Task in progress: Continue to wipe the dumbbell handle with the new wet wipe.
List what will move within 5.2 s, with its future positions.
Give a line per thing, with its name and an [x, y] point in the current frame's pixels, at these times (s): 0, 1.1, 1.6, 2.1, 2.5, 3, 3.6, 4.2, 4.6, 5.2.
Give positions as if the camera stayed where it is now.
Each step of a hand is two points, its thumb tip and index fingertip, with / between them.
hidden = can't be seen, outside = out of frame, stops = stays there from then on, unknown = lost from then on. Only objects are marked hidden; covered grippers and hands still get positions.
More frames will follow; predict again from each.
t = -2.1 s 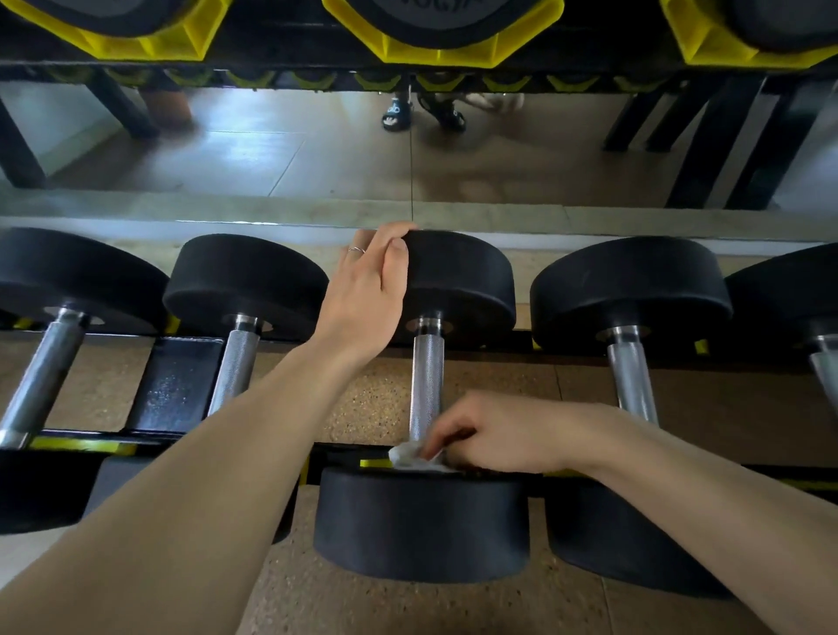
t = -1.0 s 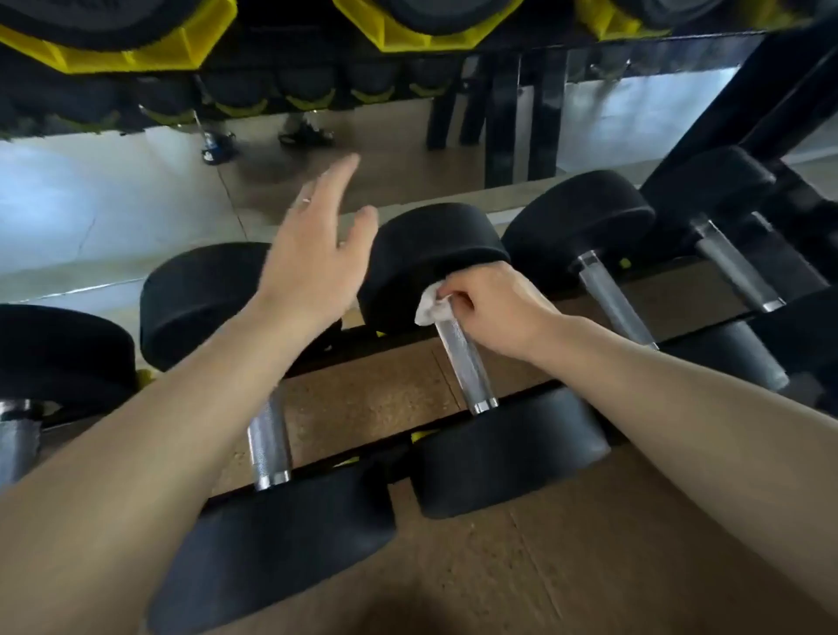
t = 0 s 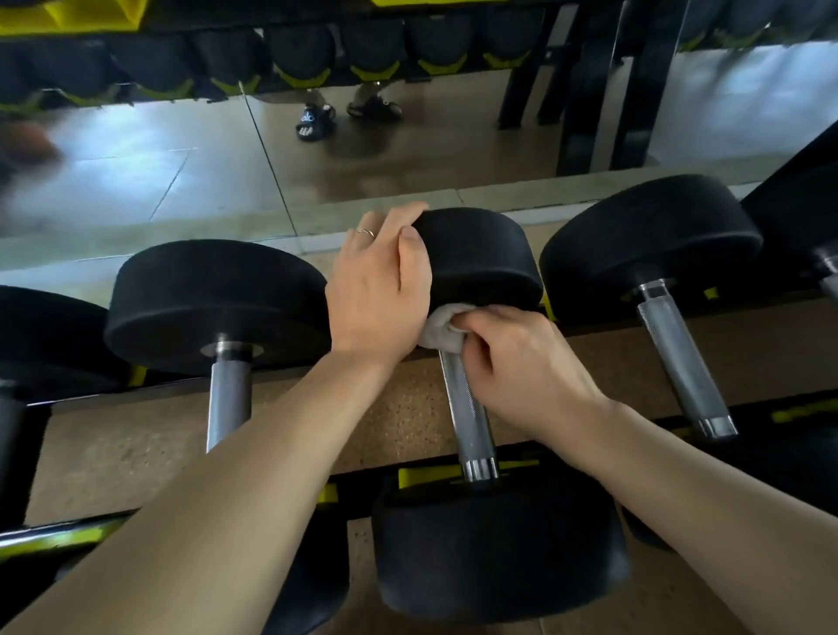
white wet wipe: [445, 327] [492, 448] [455, 465] [428, 368] [459, 466] [522, 388] [627, 318] [671, 297] [690, 331] [727, 396]
left hand: [398, 230]/[416, 207] [397, 231]/[415, 205] [398, 231]/[413, 205] [400, 235]/[416, 207] [400, 234]/[417, 209] [422, 225]/[430, 193] [666, 199]/[649, 179] [641, 198]/[640, 180] [637, 200]/[642, 176] [640, 200]/[638, 173]
right hand: [467, 333]/[452, 333] [503, 453]/[528, 480] [488, 451]/[458, 466] [457, 353]/[434, 359] [479, 458]/[460, 470] [546, 382]/[534, 398] [661, 328]/[647, 320] [686, 305]/[692, 324] [698, 380]/[722, 391] [730, 410]/[780, 430]

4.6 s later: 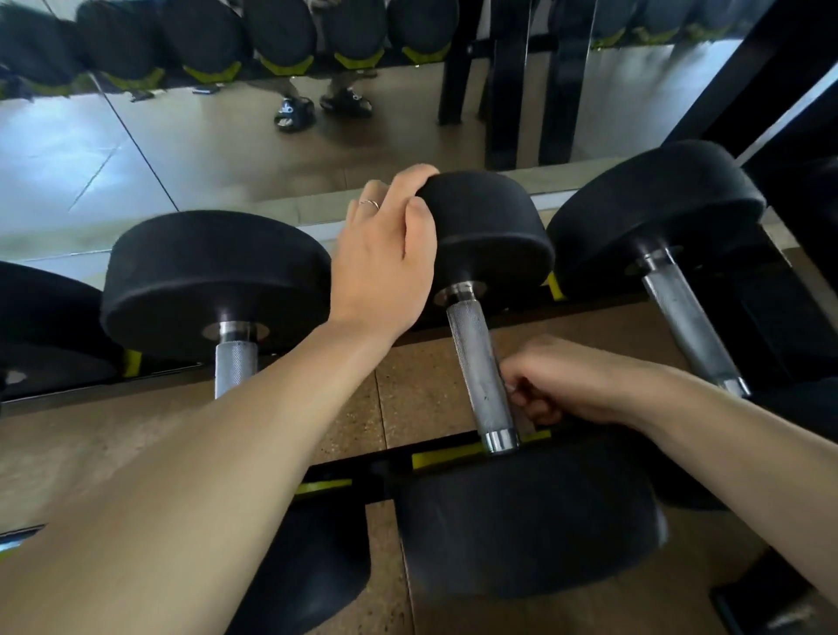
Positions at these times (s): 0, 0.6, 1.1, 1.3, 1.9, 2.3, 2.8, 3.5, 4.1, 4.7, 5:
white wet wipe: [475, 338] [486, 409] [459, 426] [468, 422] [465, 320] [464, 346] [512, 377] [662, 273] [707, 296] [759, 360] [700, 376]
left hand: [407, 199]/[426, 172] [406, 198]/[422, 169] [406, 200]/[422, 169] [405, 198]/[420, 169] [406, 200]/[421, 170] [410, 199]/[423, 167] [423, 194]/[423, 163] [668, 173]/[662, 133] stops
right hand: [505, 387]/[515, 400] [484, 425]/[530, 445] [459, 428]/[476, 458] [477, 428]/[461, 440] [445, 343]/[452, 325] [468, 349]/[457, 356] [504, 373]/[496, 377] [672, 271]/[645, 261] [708, 320]/[738, 323] [759, 367]/[825, 386] [706, 374]/[737, 395]

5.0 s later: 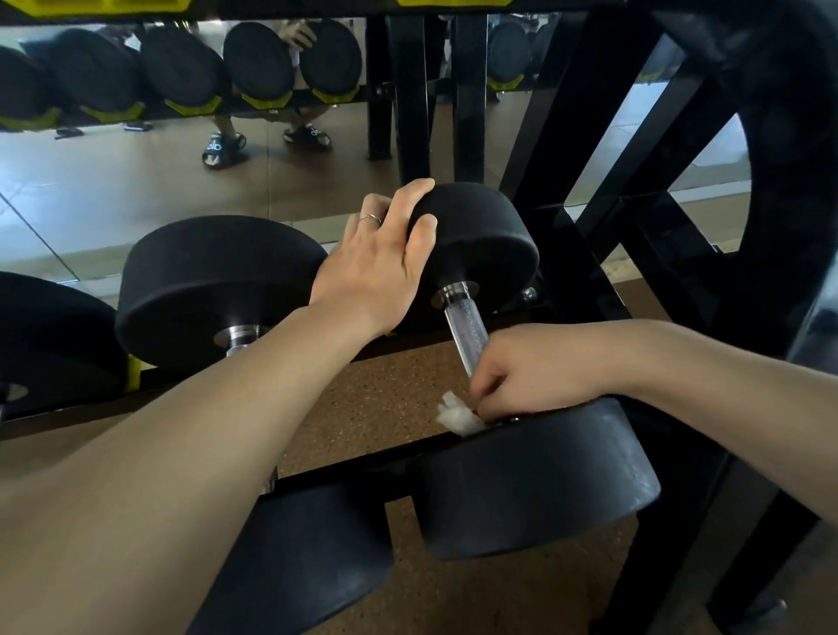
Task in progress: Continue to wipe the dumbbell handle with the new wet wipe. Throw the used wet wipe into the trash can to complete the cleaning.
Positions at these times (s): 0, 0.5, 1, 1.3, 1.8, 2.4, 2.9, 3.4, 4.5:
white wet wipe: [458, 415] [488, 332] [506, 394] [471, 318] [413, 390] outside hidden hidden hidden
left hand: [421, 214]/[424, 176] [422, 215]/[423, 179] [424, 214]/[423, 178] [423, 214]/[425, 178] [431, 219]/[427, 179] outside unknown
right hand: [467, 413]/[488, 434] [509, 327]/[524, 348] [498, 403]/[550, 411] [484, 323]/[489, 342] [440, 401]/[454, 413] outside unknown

